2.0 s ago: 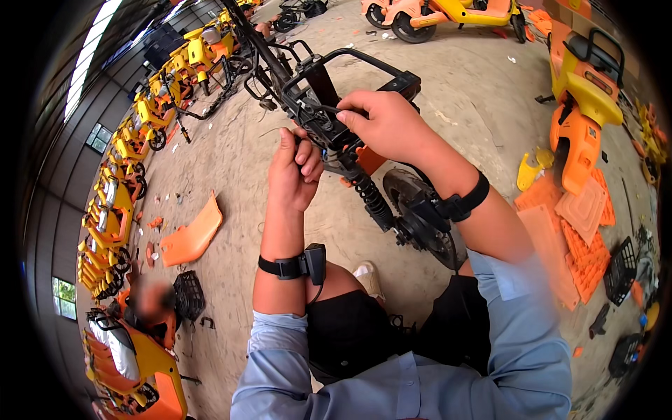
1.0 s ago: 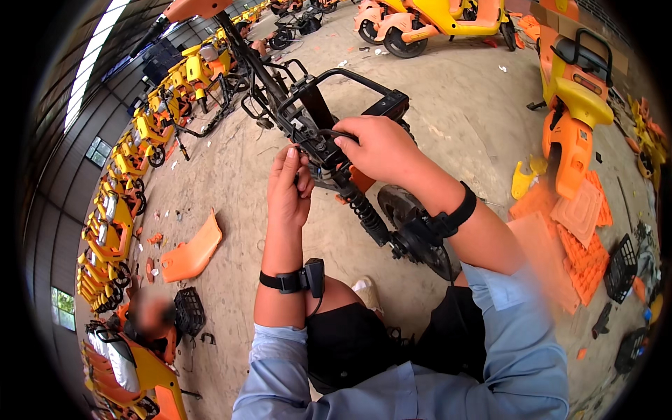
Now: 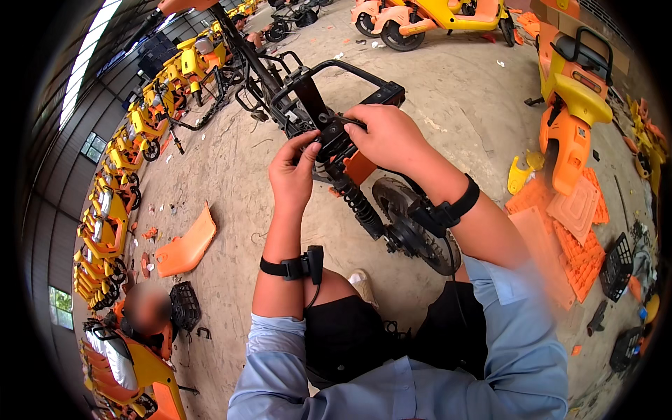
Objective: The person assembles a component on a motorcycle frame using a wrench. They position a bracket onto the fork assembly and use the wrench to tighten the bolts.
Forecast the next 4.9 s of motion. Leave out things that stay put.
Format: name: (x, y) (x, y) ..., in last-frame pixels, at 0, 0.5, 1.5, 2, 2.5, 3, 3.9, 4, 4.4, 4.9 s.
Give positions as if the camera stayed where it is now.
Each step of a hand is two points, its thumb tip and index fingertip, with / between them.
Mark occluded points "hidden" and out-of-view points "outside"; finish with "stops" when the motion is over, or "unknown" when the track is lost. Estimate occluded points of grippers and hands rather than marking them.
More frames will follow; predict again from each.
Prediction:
dark offset ring wrench: (352, 122) (335, 123) (325, 138) (324, 138) (322, 137) (324, 140) (316, 140) (316, 139) (312, 141) (309, 144)
right hand: (350, 127)/(349, 123) (334, 129)/(334, 122) (320, 142)/(314, 133) (321, 143)/(321, 135) (311, 145)/(316, 132) (317, 144)/(322, 137) (316, 146)/(322, 138) (315, 145)/(319, 137) (319, 147)/(317, 139) (317, 150)/(322, 141)

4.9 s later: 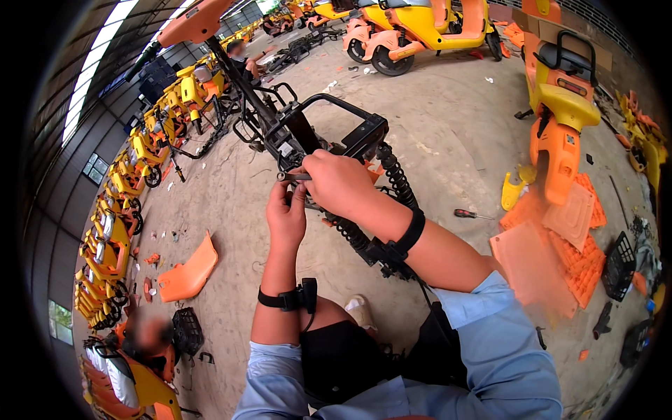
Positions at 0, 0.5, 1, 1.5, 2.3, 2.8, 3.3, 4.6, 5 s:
dark offset ring wrench: (299, 177) (300, 180) (310, 173) (314, 169) (323, 159) (317, 166) (294, 157) (295, 160) (321, 170)
left hand: (302, 185)/(299, 173) (303, 186)/(300, 171) (305, 182)/(301, 169) (294, 178)/(295, 172) (317, 179)/(307, 173) stops
right hand: (307, 183)/(311, 175) (309, 186)/(302, 175) (305, 181)/(320, 171) (307, 183)/(317, 167) (338, 154)/(321, 156) (329, 160)/(322, 160) (316, 171)/(316, 164) (312, 167)/(306, 152) (341, 164)/(320, 166)

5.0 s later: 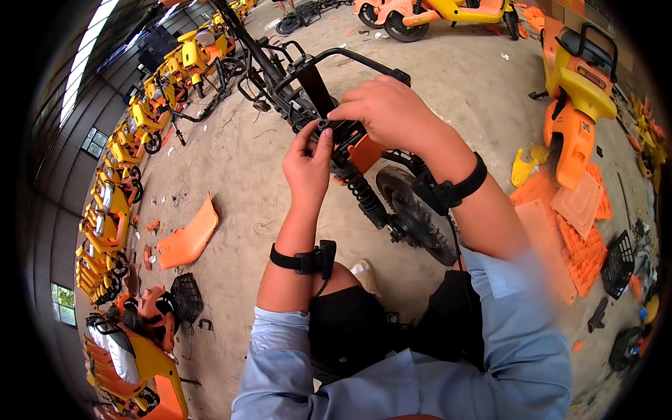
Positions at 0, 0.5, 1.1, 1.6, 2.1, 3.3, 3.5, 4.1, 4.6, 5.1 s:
dark offset ring wrench: (338, 122) (337, 117) (337, 117) (332, 122) hidden (326, 122) (327, 122) (351, 108) (373, 97) (330, 116)
right hand: (361, 117)/(337, 117) (356, 108)/(333, 111) (353, 110)/(335, 112) (350, 114)/(334, 114) (333, 148)/(330, 123) (348, 120)/(331, 113) (343, 118)/(328, 112) (338, 144)/(333, 135) (352, 107)/(349, 104) (340, 107)/(321, 103)

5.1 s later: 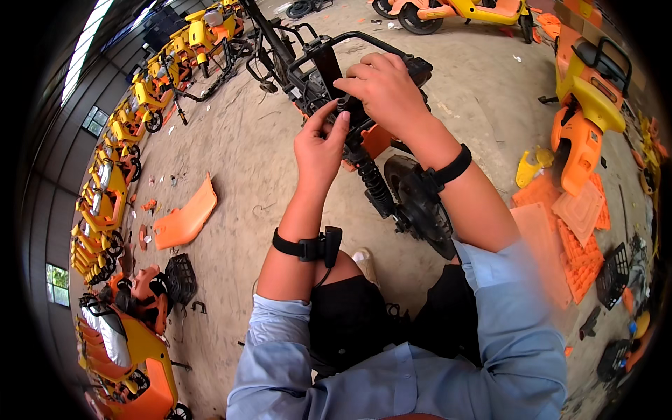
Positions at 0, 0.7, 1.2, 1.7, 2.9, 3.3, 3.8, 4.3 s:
dark offset ring wrench: (349, 98) (366, 93) (317, 130) (298, 130) (353, 71) (373, 76) (378, 119) (322, 145)
left hand: (346, 115)/(336, 106) (346, 116)/(340, 103) (351, 109)/(355, 93) (336, 105)/(341, 99) (337, 101)/(342, 97) (337, 102)/(346, 100) (336, 104)/(341, 101) (349, 119)/(339, 100)
right hand: (361, 90)/(341, 83) (383, 113)/(382, 107) (310, 179)/(293, 161) (358, 114)/(347, 88) (342, 166)/(343, 108) (357, 139)/(357, 119) (352, 148)/(345, 129) (332, 203)/(319, 193)

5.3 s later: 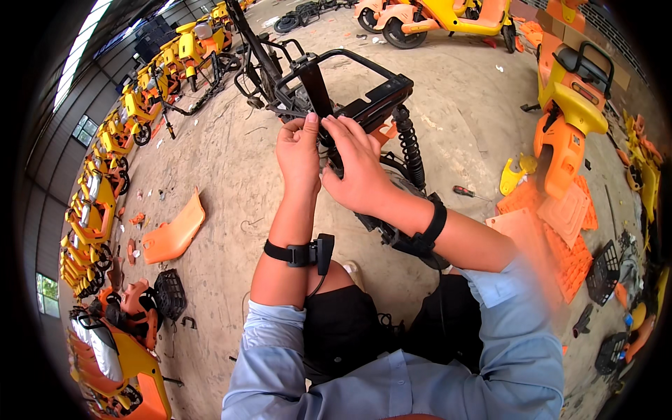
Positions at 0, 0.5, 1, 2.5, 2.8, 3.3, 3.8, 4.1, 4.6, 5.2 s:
dark offset ring wrench: (289, 113) (307, 96) (331, 89) (295, 160) (286, 150) (288, 117) (316, 96) (347, 93) (353, 116) (329, 161)
left hand: (312, 115)/(309, 122) (325, 118)/(326, 112) (324, 118)/(329, 112) (322, 136)/(322, 116) (314, 125)/(325, 118) (308, 115)/(311, 125) (315, 114)/(315, 109) (321, 120)/(327, 114) (320, 122)/(328, 118) (324, 137)/(324, 122)
right hand: (328, 171)/(330, 119) (339, 175)/(338, 124) (335, 137)/(332, 96) (331, 195)/(309, 159) (339, 165)/(333, 112) (334, 176)/(330, 118) (333, 189)/(327, 128) (337, 183)/(333, 130) (347, 128)/(337, 106) (332, 193)/(310, 171)

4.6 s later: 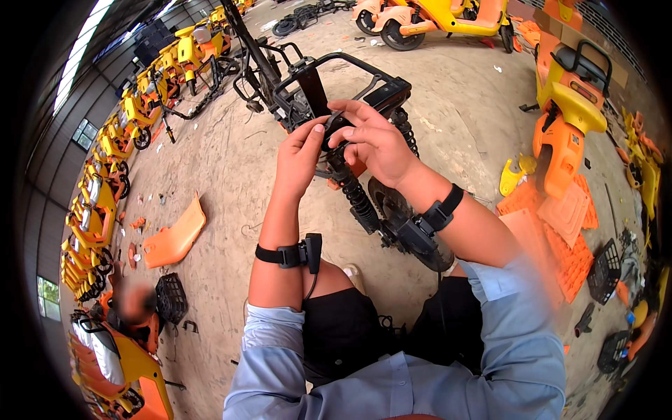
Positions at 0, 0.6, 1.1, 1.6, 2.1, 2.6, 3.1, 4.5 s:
dark offset ring wrench: (352, 120) (328, 164) (288, 161) (285, 128) (299, 103) (364, 137) (328, 164) (321, 148)
left hand: (319, 126)/(327, 122) (323, 140)/(323, 125) (317, 131)/(324, 123) (306, 120)/(314, 127) (313, 114)/(311, 119) (327, 125)/(335, 124) (331, 138)/(330, 128) (309, 131)/(299, 131)
right hand: (346, 132)/(335, 110) (332, 197)/(309, 175) (320, 241)/(294, 228) (338, 154)/(332, 115) (328, 185)/(331, 123) (329, 197)/(327, 156) (330, 202)/(318, 186) (335, 155)/(334, 142)

